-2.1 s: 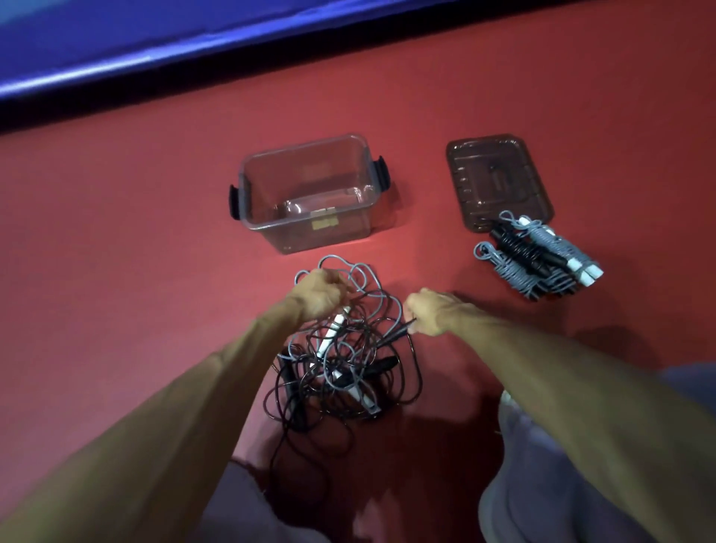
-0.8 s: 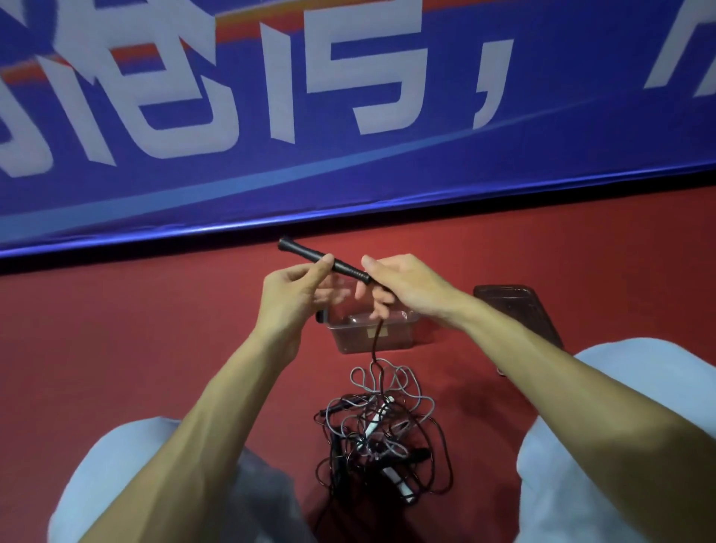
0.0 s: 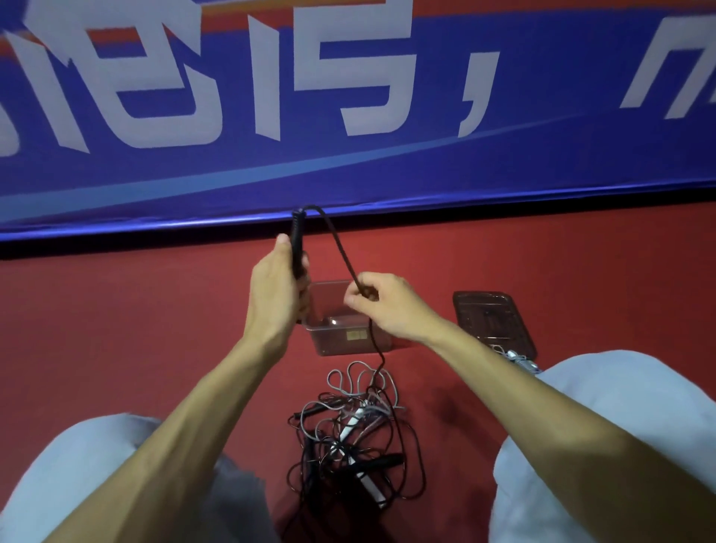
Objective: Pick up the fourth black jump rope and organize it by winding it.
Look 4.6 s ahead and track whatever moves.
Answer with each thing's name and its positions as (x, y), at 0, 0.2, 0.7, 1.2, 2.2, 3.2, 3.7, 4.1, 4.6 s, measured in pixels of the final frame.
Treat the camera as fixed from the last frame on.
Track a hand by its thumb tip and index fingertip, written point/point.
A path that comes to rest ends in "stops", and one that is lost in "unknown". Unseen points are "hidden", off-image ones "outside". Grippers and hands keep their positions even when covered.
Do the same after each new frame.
black jump rope: (298, 249) (275, 255) (294, 277) (352, 301) (264, 277) (291, 265) (266, 281) (302, 281) (350, 311)
left hand: (281, 233)/(305, 268) (270, 241)/(287, 256) (320, 274)/(336, 276) (373, 309)/(377, 324) (295, 262)/(301, 255) (326, 252)/(338, 254) (268, 236)/(279, 224) (331, 294)/(341, 282) (374, 324)/(379, 330)
right hand: (346, 299)/(347, 304) (351, 321)/(351, 326) (367, 239)/(368, 241) (399, 215)/(399, 223) (352, 279)/(343, 278) (377, 255)/(364, 261) (358, 316)/(347, 317) (370, 248)/(367, 247) (407, 210)/(404, 212)

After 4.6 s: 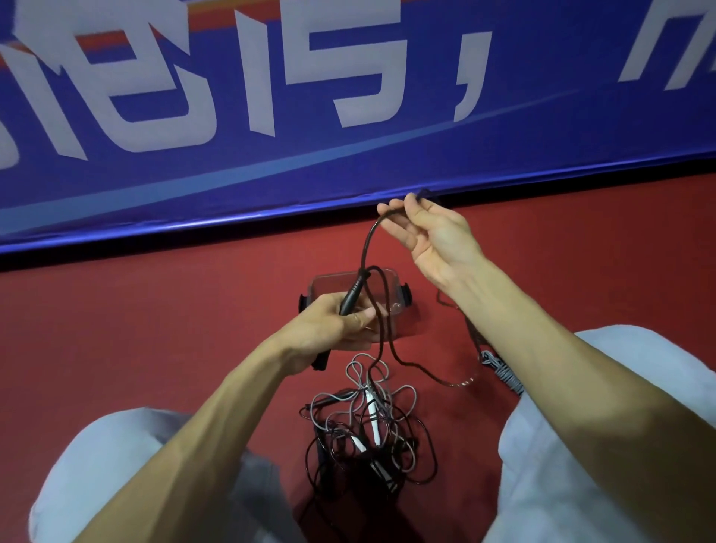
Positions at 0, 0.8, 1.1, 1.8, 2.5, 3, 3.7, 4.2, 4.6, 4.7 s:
black jump rope: (350, 301) (291, 268) (274, 260) (348, 295) (294, 260) (299, 270) (332, 286) (284, 262) (274, 277) (281, 279)
left hand: (375, 312)/(380, 318) (320, 246)/(330, 255) (292, 228)/(308, 232) (372, 305)/(386, 304) (324, 240)/(331, 240) (327, 266)/(337, 258) (359, 286)/(362, 291) (310, 234)/(317, 240) (249, 224)/(281, 217) (260, 229)/(297, 223)
right hand: (402, 199)/(398, 200) (363, 295)/(347, 290) (350, 313)/(343, 316) (392, 208)/(394, 212) (357, 248)/(352, 275) (361, 248)/(356, 252) (402, 197)/(393, 206) (359, 324)/(349, 327) (360, 269)/(354, 271) (364, 246)/(359, 246)

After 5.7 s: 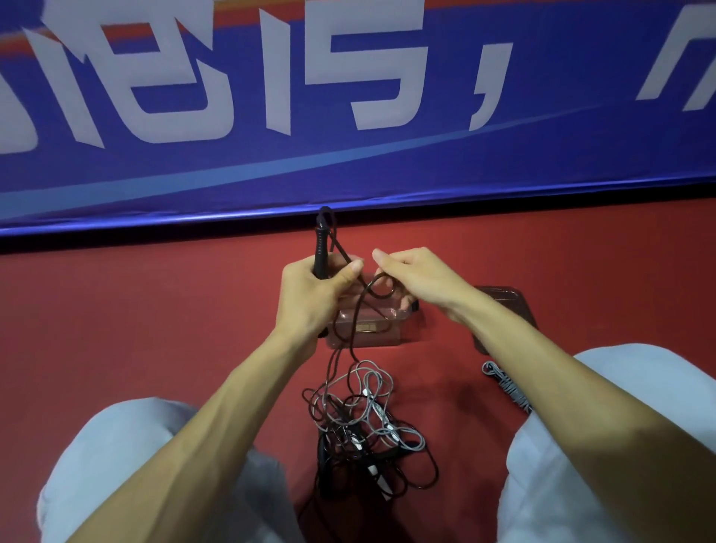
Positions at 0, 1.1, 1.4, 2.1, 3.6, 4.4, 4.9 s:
black jump rope: (321, 266) (341, 280) (354, 283) (297, 269) (296, 275) (356, 302) (344, 286)
left hand: (359, 264)/(358, 267) (367, 283)/(382, 288) (381, 286)/(393, 298) (309, 223)/(324, 219) (305, 226)/(311, 227) (374, 312)/(375, 327) (373, 295)/(375, 302)
right hand: (372, 254)/(374, 282) (410, 215)/(404, 223) (437, 195)/(429, 205) (369, 317)/(356, 311) (391, 314)/(363, 316) (398, 233)/(386, 234) (419, 203)/(398, 222)

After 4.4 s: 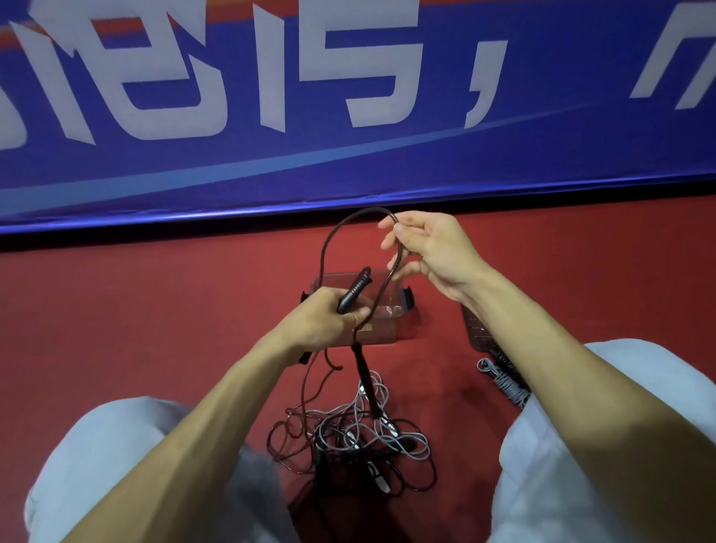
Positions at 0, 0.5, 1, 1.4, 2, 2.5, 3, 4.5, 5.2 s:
black jump rope: (350, 299) (338, 283) (266, 273) (262, 264) (270, 265) (331, 274) (356, 283) (298, 219) (238, 227)
left hand: (368, 310)/(369, 324) (367, 292)/(369, 299) (277, 235)/(274, 238) (280, 234)/(282, 239) (284, 234)/(296, 238) (347, 267)/(348, 279) (371, 290)/(351, 294) (312, 225)/(309, 247) (249, 217)/(263, 227)
right hand: (392, 230)/(380, 231) (413, 199)/(392, 219) (352, 294)/(359, 313) (327, 297)/(334, 323) (327, 309)/(353, 316) (355, 274)/(381, 284) (369, 232)/(362, 283) (361, 242)/(365, 274) (347, 349)/(338, 349)

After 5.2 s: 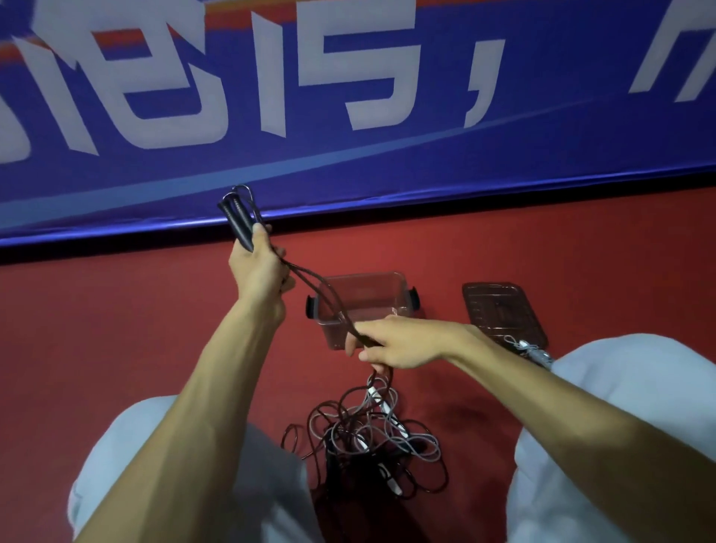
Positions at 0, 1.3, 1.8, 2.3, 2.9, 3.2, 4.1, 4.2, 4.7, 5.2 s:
black jump rope: (246, 233) (332, 247) (333, 242) (351, 280) (382, 300) (351, 272) (357, 300) (359, 306) (354, 284) (368, 287)
left hand: (257, 223)/(271, 232) (313, 250)/(334, 233) (329, 219)/(325, 268) (355, 281)/(340, 303) (396, 319)/(374, 331) (323, 222)/(337, 283) (370, 310)/(350, 320) (366, 310)/(349, 322) (357, 295)/(354, 303) (368, 298)/(359, 289)
right hand: (358, 351)/(348, 352) (379, 266)/(379, 286) (369, 314)/(372, 322) (381, 278)/(368, 281) (400, 260)/(390, 258) (404, 256)/(394, 263) (423, 251)/(412, 234) (394, 245)/(374, 237) (388, 256)/(414, 293) (399, 247)/(418, 285)

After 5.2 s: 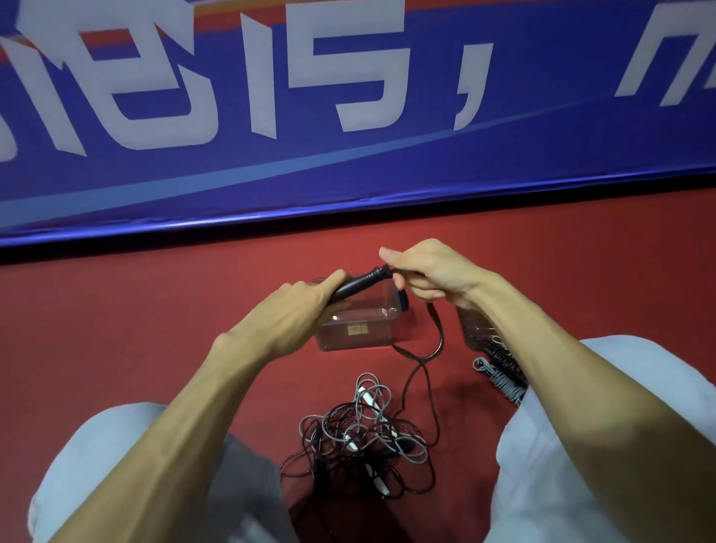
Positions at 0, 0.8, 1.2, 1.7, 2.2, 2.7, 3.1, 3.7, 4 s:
black jump rope: (349, 289) (344, 264) (265, 235) (282, 248) (382, 311) (325, 254) (333, 275) (370, 311) (371, 298)
left hand: (349, 299)/(341, 290) (356, 268)/(342, 286) (283, 228)/(294, 240) (293, 245)/(280, 261) (382, 297)/(355, 324) (304, 249)/(320, 269) (315, 259)/(304, 300) (366, 283)/(330, 333) (368, 311)/(360, 321)
right hand: (379, 249)/(399, 287) (382, 224)/(393, 257) (333, 307)/(335, 322) (355, 309)/(355, 318) (374, 265)/(407, 270) (362, 288)/(360, 306) (362, 325)/(353, 330) (371, 268)/(375, 268) (375, 278)/(375, 278)

